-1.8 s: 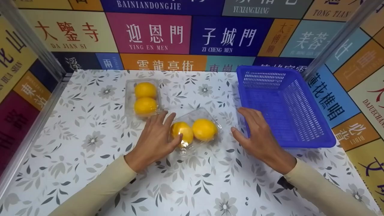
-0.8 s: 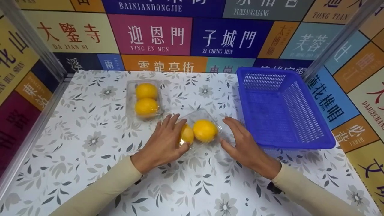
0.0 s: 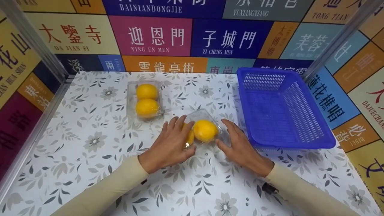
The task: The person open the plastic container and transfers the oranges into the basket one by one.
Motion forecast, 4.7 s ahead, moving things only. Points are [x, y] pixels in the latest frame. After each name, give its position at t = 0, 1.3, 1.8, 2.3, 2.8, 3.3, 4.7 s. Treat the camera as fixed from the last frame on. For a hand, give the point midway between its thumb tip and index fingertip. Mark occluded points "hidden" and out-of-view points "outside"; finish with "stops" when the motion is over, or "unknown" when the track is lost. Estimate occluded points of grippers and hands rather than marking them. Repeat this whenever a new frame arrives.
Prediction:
left hand: [197, 131] [202, 132] [202, 133] stops
right hand: [222, 127] [219, 129] [218, 132] [219, 136] stops

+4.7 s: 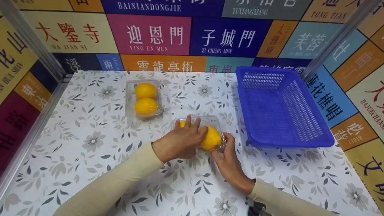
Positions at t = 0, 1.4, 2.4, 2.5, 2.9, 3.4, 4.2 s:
left hand: [202, 135] [203, 119] [192, 97] [192, 97] [192, 97] [187, 94] [181, 109]

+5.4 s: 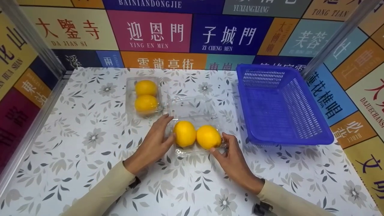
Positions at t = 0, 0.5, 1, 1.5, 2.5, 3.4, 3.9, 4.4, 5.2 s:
left hand: [178, 123] [177, 127] [177, 131] stops
right hand: [220, 138] [220, 139] [219, 138] [220, 139] [222, 131] [214, 132] [210, 132] [206, 132] [201, 131]

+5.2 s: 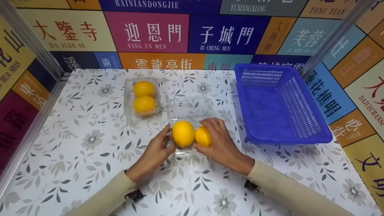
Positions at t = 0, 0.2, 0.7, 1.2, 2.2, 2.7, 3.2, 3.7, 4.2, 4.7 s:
right hand: [200, 132] [198, 132] [194, 132] [190, 132] [185, 131] [185, 131] [185, 131] [186, 129] [186, 128] [188, 126]

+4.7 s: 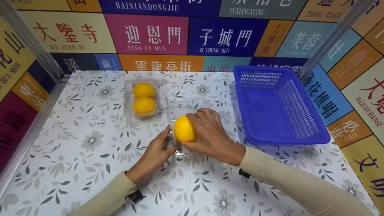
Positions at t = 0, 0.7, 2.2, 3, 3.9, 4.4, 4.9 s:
orange: [186, 129] [192, 121] [208, 107] [215, 103] [229, 93] [238, 87] [248, 78]
right hand: [188, 127] [194, 118] [210, 105] [218, 99] [232, 89] [241, 84] [251, 74]

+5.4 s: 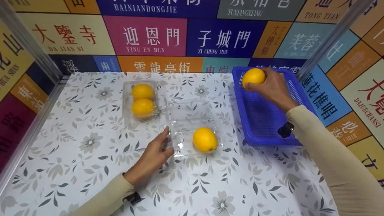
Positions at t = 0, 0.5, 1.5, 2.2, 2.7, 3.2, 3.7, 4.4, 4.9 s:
orange: [254, 79] [253, 82] [249, 96] [251, 101] [255, 104] stops
right hand: [257, 74] [254, 78] [250, 95] [251, 93] [248, 80] [238, 81] [229, 86] [218, 97] [213, 105]

